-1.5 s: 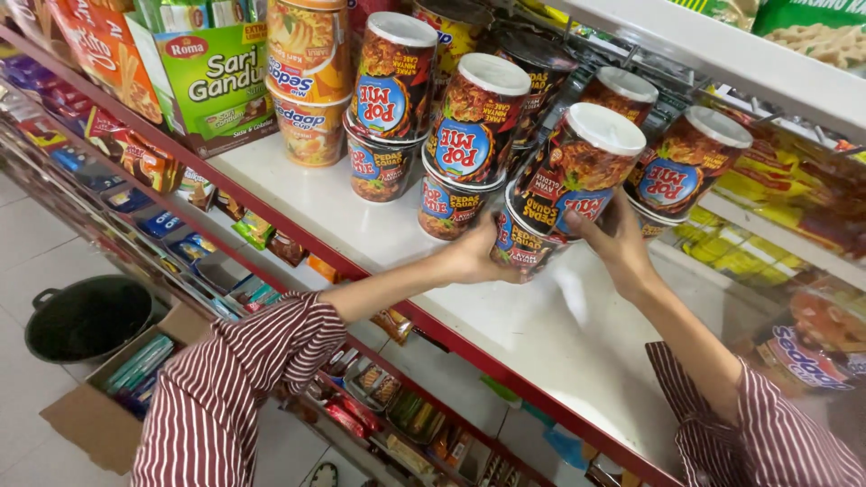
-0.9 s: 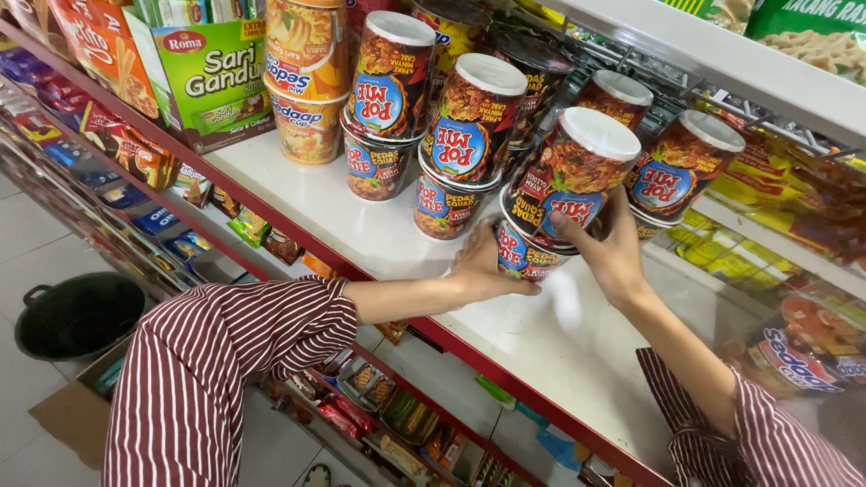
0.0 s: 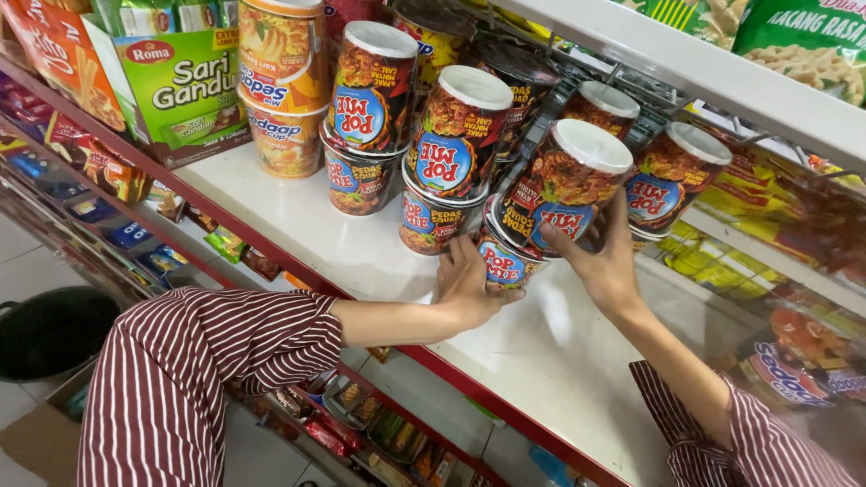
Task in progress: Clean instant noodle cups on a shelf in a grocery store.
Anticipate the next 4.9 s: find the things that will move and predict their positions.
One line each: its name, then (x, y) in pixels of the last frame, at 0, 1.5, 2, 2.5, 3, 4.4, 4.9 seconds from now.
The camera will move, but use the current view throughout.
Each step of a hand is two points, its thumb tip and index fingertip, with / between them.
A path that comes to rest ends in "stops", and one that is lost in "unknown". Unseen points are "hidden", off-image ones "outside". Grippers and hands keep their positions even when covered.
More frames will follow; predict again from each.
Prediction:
upside-down dark Pop Mie noodle cup: (567, 185) (573, 196) (586, 202) (600, 217) (621, 241) hidden hidden
upright dark Pop Mie noodle cup: (506, 258) (518, 272) (526, 274) (532, 287) (547, 308) hidden hidden
upside-down dark Pop Mie noodle cup: (457, 133) (457, 133) (457, 133) (457, 133) (499, 161) hidden hidden
upright dark Pop Mie noodle cup: (432, 221) (432, 221) (432, 221) (432, 221) (462, 242) hidden hidden
left hand: (525, 300)/(474, 240) (531, 310)/(485, 263) (521, 319)/(486, 262) (451, 279)/(410, 199) (465, 290)/(454, 216) outside outside
right hand: (547, 231)/(596, 170) (542, 263)/(590, 207) (512, 300)/(558, 249) (517, 318)/(549, 281) (529, 335)/(550, 301) outside outside

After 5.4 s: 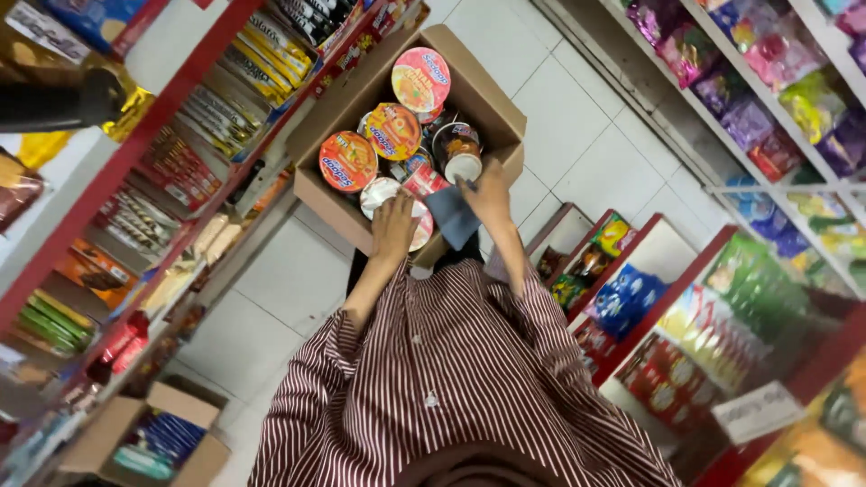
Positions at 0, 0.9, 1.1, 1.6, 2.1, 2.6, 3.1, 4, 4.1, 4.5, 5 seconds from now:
black Sedaap noodle cup with white base: hidden (411, 198) (399, 214) (389, 235) (385, 240) (401, 220) (428, 157) (439, 159) stops
Pop Mie cup with sticker on lid: (457, 150) (457, 150) (457, 150) (456, 152) (455, 153) (453, 155) (496, 113) (332, 263) (338, 282) (325, 337) (78, 447)
blue-grey cleaning cloth: (452, 215) (435, 169) (428, 193) (429, 201) (429, 201) (429, 201) (429, 201) (411, 212) (417, 215) (437, 229) hidden
left hand: (419, 222)/(410, 197) (380, 201)/(392, 196) (367, 212)/(380, 203) (358, 242)/(368, 227) (354, 252)/(365, 236) (371, 218)/(361, 221) (441, 161)/(397, 147) (333, 272)/(330, 257) (340, 296)/(338, 279) (317, 348)/(317, 333) (83, 464)/(42, 446)
right hand: (455, 178)/(486, 164) (435, 215)/(422, 163) (435, 181)/(429, 166) (413, 149)/(422, 123) (424, 160)/(435, 139) (458, 179)/(449, 119) (493, 125)/(519, 67) (420, 213)/(407, 179) (426, 217)/(412, 183) (446, 221)/(442, 194) (137, 429)/(87, 386)

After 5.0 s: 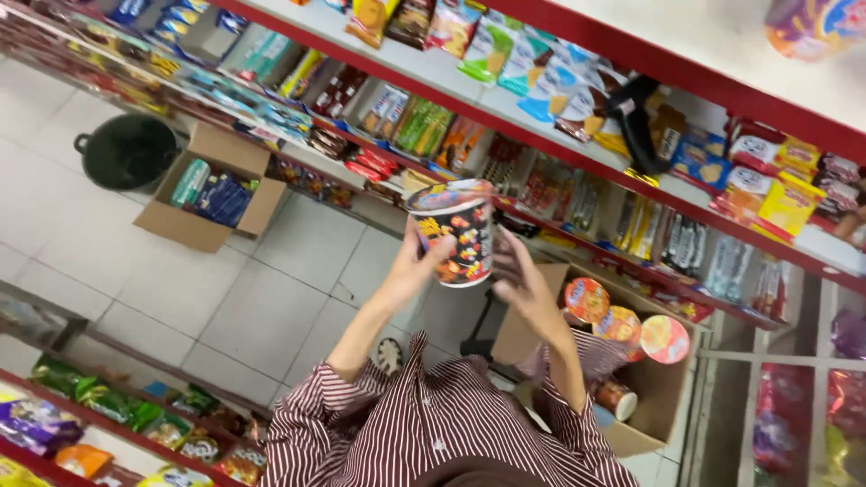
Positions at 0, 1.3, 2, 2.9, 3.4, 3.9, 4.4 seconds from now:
Pop Mie cup with sticker on lid: (455, 234) (704, 118) outside outside outside outside outside
left hand: (451, 243)/(432, 204) outside outside outside outside outside outside
right hand: (497, 278)/(503, 233) (624, 239)/(662, 199) outside (538, 1)/outside outside outside outside

